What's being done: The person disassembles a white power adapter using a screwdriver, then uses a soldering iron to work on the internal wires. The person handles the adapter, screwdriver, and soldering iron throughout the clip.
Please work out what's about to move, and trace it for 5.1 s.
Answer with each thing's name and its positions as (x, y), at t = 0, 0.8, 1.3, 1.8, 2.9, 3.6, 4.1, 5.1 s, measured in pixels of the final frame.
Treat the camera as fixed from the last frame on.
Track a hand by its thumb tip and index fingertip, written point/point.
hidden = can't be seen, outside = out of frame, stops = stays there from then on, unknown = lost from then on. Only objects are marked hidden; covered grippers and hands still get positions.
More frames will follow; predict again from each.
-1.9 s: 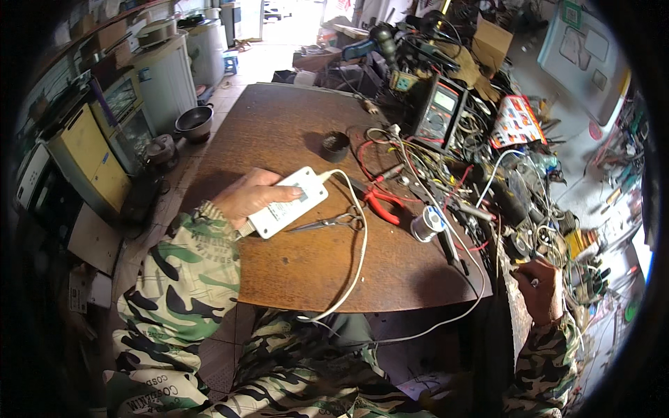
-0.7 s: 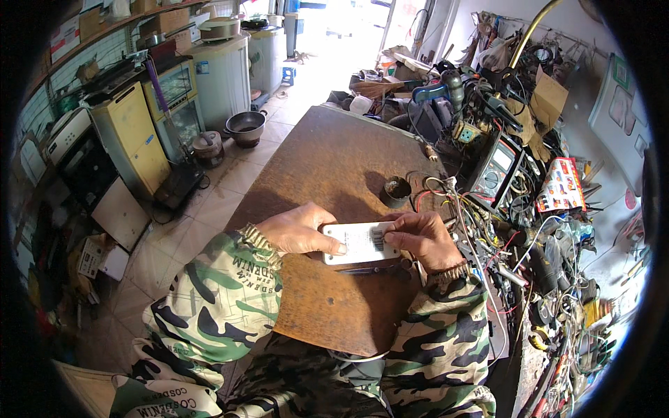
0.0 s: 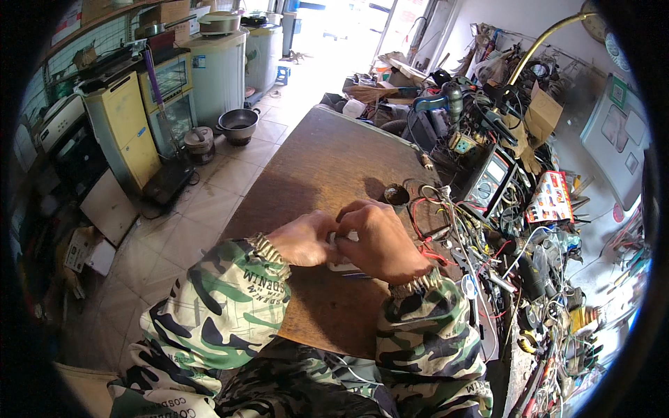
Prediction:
white power adapter with pink front: (343, 254) (356, 247) (350, 244) (348, 241) (360, 249) (332, 248) stops
red-handled screwdriver: hidden hidden hidden hidden hidden (422, 199) (412, 200) (408, 197)
left hand: (338, 258)/(346, 248) (340, 252)/(336, 246) (332, 248)/(329, 242) (331, 241)/(329, 239) (345, 253)/(338, 246) (320, 248)/(319, 245) (318, 249)/(317, 243) (319, 246)/(326, 231)
right hand: (343, 242)/(342, 234) (498, 256)/(500, 247) (421, 349)/(425, 342) (433, 390)/(441, 386) (576, 358)/(584, 349) (423, 181)/(433, 158) (413, 187)/(424, 167) (403, 188)/(414, 158)

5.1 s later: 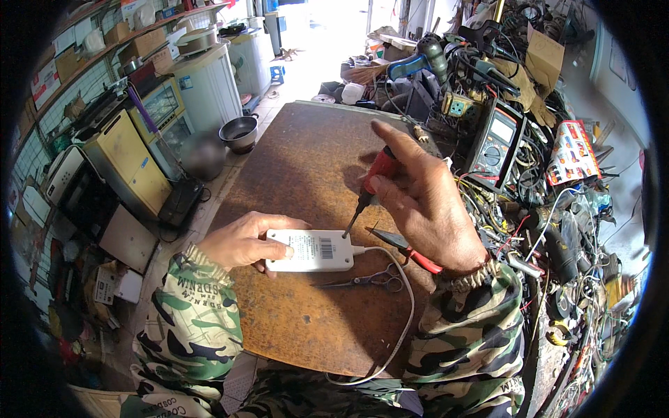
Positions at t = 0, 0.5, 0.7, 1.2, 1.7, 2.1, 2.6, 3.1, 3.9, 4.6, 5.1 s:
red-handled screwdriver: (371, 186) (372, 191) (366, 187) (367, 188) (385, 197) (375, 203) (378, 224) (379, 226) (383, 229) (381, 231) (376, 230)
right hand: (361, 177)/(373, 135) (359, 180)/(378, 135) (357, 177)/(370, 127) (365, 178)/(369, 143) (385, 179)/(387, 147) (368, 190)/(374, 161) (367, 210)/(385, 186) (375, 220)/(384, 195) (378, 228)/(390, 191) (377, 227)/(397, 210) (380, 224)/(389, 201)

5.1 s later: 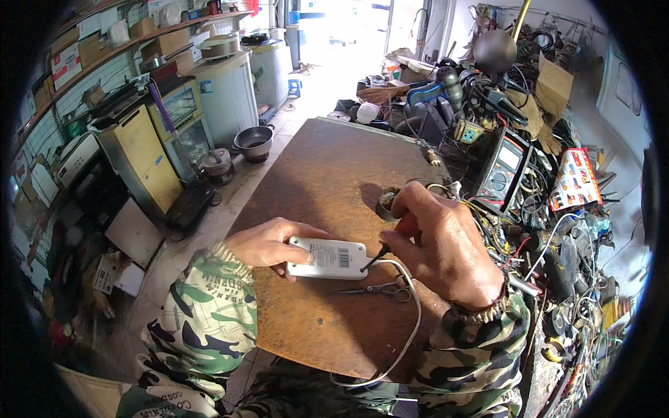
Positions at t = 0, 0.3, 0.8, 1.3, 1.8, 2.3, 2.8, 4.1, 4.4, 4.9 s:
white power adapter with pink front: (327, 258) (328, 260) (332, 264) (326, 265) (353, 267) hidden hidden (337, 266) stops
red-handled screwdriver: (393, 240) (367, 242) (332, 253) (316, 255) (329, 262) hidden hidden (327, 234) (320, 250) (331, 241)
left hand: (309, 260)/(326, 241) (313, 260)/(332, 241) (325, 263)/(340, 249) (328, 264)/(347, 245) (319, 262)/(332, 254) (316, 258)/(317, 254) (320, 257)/(327, 250) (328, 270)/(328, 261) stops
right hand: (397, 235)/(407, 215) (374, 239)/(387, 215) (340, 256)/(345, 232) (310, 260)/(320, 238) (302, 273)/(298, 238) (299, 263)/(296, 232) (295, 264)/(292, 231) (333, 236)/(332, 202) (336, 260)/(312, 233) (332, 252)/(331, 221)

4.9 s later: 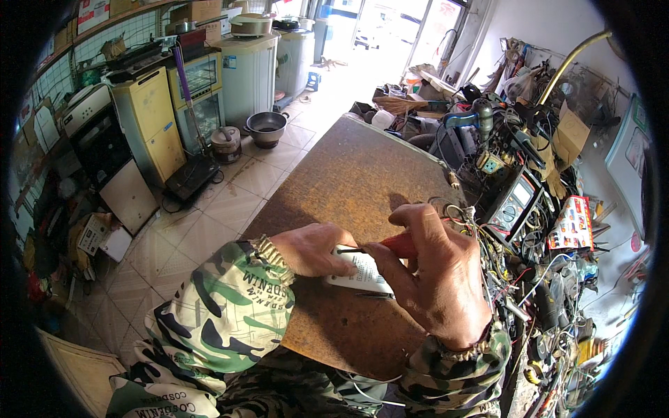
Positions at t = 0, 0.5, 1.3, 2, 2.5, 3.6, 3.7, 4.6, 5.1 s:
white power adapter with pink front: (364, 270) (363, 270) (363, 270) (362, 268) (362, 267) (379, 255) (379, 255) (390, 238) (389, 245)
red-handled screwdriver: (389, 247) (382, 246) (379, 246) (416, 232) (436, 223) hidden hidden hidden hidden
flat white cord: hidden hidden hidden hidden hidden hidden hidden (295, 185) (326, 161)
left hand: (353, 273)/(352, 262) (354, 272)/(354, 260) (351, 270)/(352, 259) (338, 267)/(348, 247) (348, 270)/(344, 253) (346, 252)/(357, 231) (347, 249)/(357, 228) (359, 220)/(369, 218) (375, 241)/(381, 192)
right hand: (386, 257)/(394, 228) (377, 248)/(393, 226) (377, 248)/(391, 216) (372, 263)/(382, 221) (442, 233)/(446, 219) (404, 282)/(408, 259) (407, 280)/(410, 256) (406, 280)/(416, 265) (376, 281)/(415, 238)

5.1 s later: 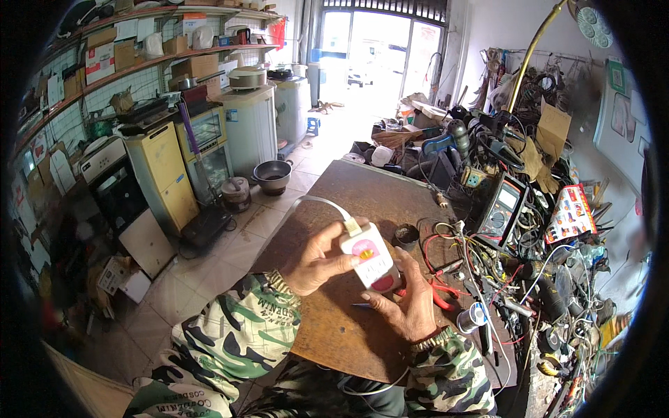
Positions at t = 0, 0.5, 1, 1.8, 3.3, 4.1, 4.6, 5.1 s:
white power adapter with pink front: (369, 258) (377, 287) (381, 287) (390, 299) stops
flat white cord: (314, 199) (268, 231) (282, 264) (370, 272) (303, 263) (303, 263) (323, 310) (324, 311)
left hand: (358, 256)/(363, 218) (213, 179)/(223, 176) (315, 187)/(328, 193) (383, 273)/(388, 266) (381, 280)/(384, 273) (383, 285)/(383, 279) stops
right hand: (368, 292)/(398, 253) (384, 297)/(387, 279) (392, 290)/(397, 276) (411, 267)/(408, 266) (390, 285)/(391, 282) (387, 294)/(392, 288) stops

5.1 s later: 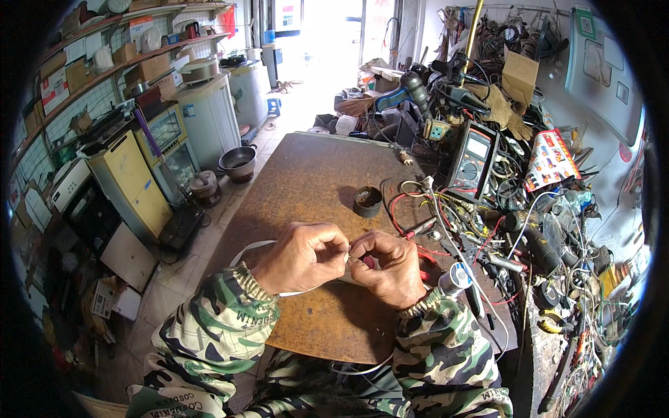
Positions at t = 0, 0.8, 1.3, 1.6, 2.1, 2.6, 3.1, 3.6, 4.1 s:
left hand: (344, 260)/(342, 254) (344, 260)/(341, 258) (343, 245)/(344, 248) (345, 242)/(344, 243) (347, 255)/(346, 247) (342, 260)/(344, 253) (342, 264)/(342, 258) (342, 268)/(342, 262) (343, 254)/(342, 255)
right hand: (351, 267)/(354, 261) (351, 269)/(354, 262) (354, 256)/(356, 252) (357, 252)/(359, 248) (355, 253)/(357, 250) (352, 260)/(355, 257) (349, 269)/(353, 266) (349, 270)/(353, 267) (353, 263)/(354, 261)

